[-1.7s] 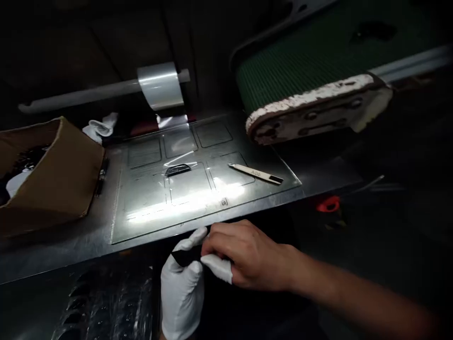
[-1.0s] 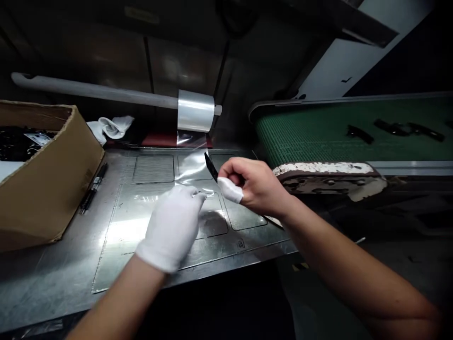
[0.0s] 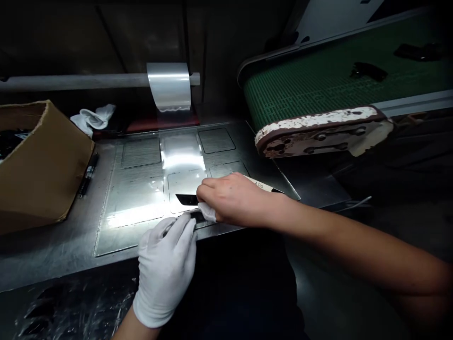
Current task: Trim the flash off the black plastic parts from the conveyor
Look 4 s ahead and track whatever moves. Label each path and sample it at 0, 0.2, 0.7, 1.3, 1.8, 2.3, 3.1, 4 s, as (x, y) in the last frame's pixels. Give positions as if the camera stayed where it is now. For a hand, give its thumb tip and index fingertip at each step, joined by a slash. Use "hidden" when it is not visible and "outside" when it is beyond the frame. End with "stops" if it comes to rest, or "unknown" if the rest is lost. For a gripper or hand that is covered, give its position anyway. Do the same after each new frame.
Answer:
black plastic part: (190, 215) (185, 216) (190, 219) (190, 219) (190, 219) (190, 219) (147, 265) hidden
beige utility knife: (260, 185) (260, 185) (239, 176) (243, 185) (195, 205) (259, 184) stops
left hand: (189, 235)/(196, 219) (189, 238)/(196, 221) (179, 241)/(186, 228) (167, 214)/(168, 201) (170, 213)/(173, 207) (180, 224)/(187, 213) (166, 262)/(156, 259) unknown
right hand: (214, 201)/(207, 200) (201, 197)/(202, 202) (226, 198)/(224, 194) (243, 195)/(231, 184) (204, 201)/(187, 202) (284, 195)/(253, 180) (226, 234)/(216, 222) (153, 321)/(152, 317)

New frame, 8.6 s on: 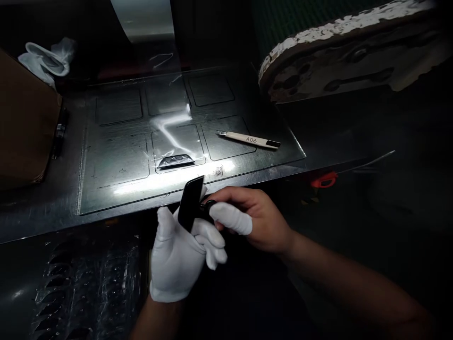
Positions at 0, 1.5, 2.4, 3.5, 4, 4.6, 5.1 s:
black plastic part: (190, 202) (57, 256) (157, 223) (180, 231) (190, 241) stops
beige utility knife: (248, 140) (248, 140) (239, 137) (201, 215) (205, 230) stops
small black plastic sprue: (207, 207) (52, 228) hidden hidden hidden hidden hidden
left hand: (166, 209)/(209, 200) outside/(112, 204) (161, 229)/(164, 205) (170, 234)/(179, 215) (176, 243)/(191, 223) (177, 245)/(193, 218) (171, 243)/(183, 215)
right hand: (212, 214)/(207, 213) (50, 219)/(78, 223) (249, 138)/(236, 126) (208, 252)/(193, 213) (221, 258)/(206, 226) (221, 258)/(211, 231) (225, 245)/(209, 227)

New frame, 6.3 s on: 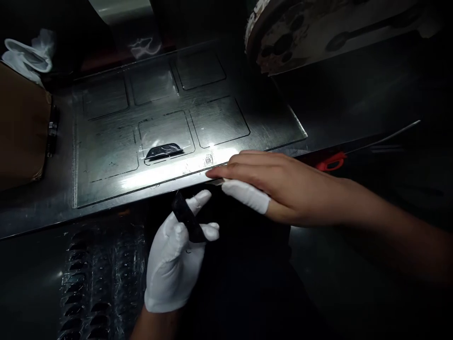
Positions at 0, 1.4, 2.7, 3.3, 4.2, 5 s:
black plastic part: (188, 218) (176, 222) (188, 221) (168, 211) (170, 210) (153, 218)
beige utility knife: (222, 181) (194, 204) (205, 216) (204, 207) (204, 213) (217, 168)
left hand: (180, 219)/(193, 200) (173, 222)/(185, 200) (182, 221)/(190, 205) (161, 212)/(170, 199) (165, 211)/(172, 200) (141, 223)/(152, 203)
right hand: (236, 191)/(207, 182) (218, 205)/(211, 210) (227, 219)/(225, 225) (233, 205)/(211, 206) (217, 214)/(218, 215) (229, 174)/(205, 162)

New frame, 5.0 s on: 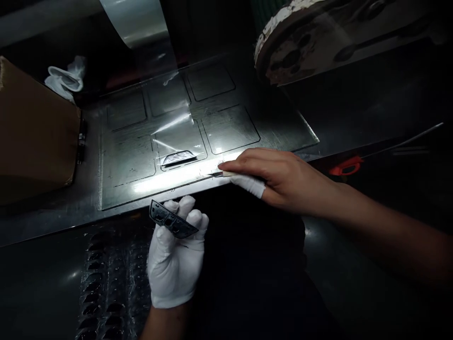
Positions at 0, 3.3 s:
black plastic part: (173, 220) (219, 217)
beige utility knife: (230, 174) (260, 136)
left hand: (164, 224)/(171, 206) (225, 219)/(220, 207)
right hand: (242, 179)/(219, 168) (312, 173)/(307, 178)

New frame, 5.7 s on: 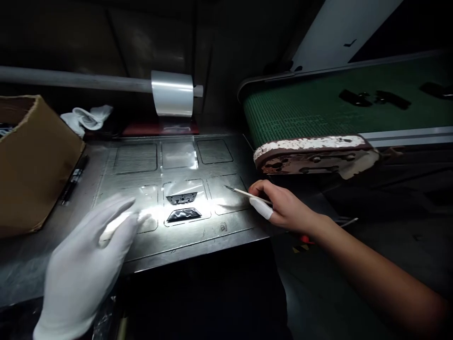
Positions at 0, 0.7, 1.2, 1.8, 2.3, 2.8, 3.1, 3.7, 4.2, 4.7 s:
black plastic part: (184, 215) (184, 215) (188, 213) (158, 274) (140, 339) outside outside hidden hidden hidden
black plastic part: (182, 197) (182, 197) (182, 197) (182, 197) (182, 197) (182, 197) (182, 197) (185, 197) (180, 190) (183, 184)
beige utility knife: (250, 195) (187, 199) (248, 191) (260, 196) stops
left hand: (136, 218)/(132, 201) (168, 206)/(169, 199) (183, 217)/(188, 212) (169, 269)/(166, 272) outside outside outside (182, 218)/(186, 213) (181, 182)/(183, 178) (183, 188)/(194, 184)
right hand: (256, 204)/(253, 197) (209, 197)/(186, 197) (277, 205)/(250, 189) (251, 237)/(241, 227) outside/(144, 339) (169, 323)/(167, 315) (201, 282)/(197, 275) (215, 254)/(215, 251) stops

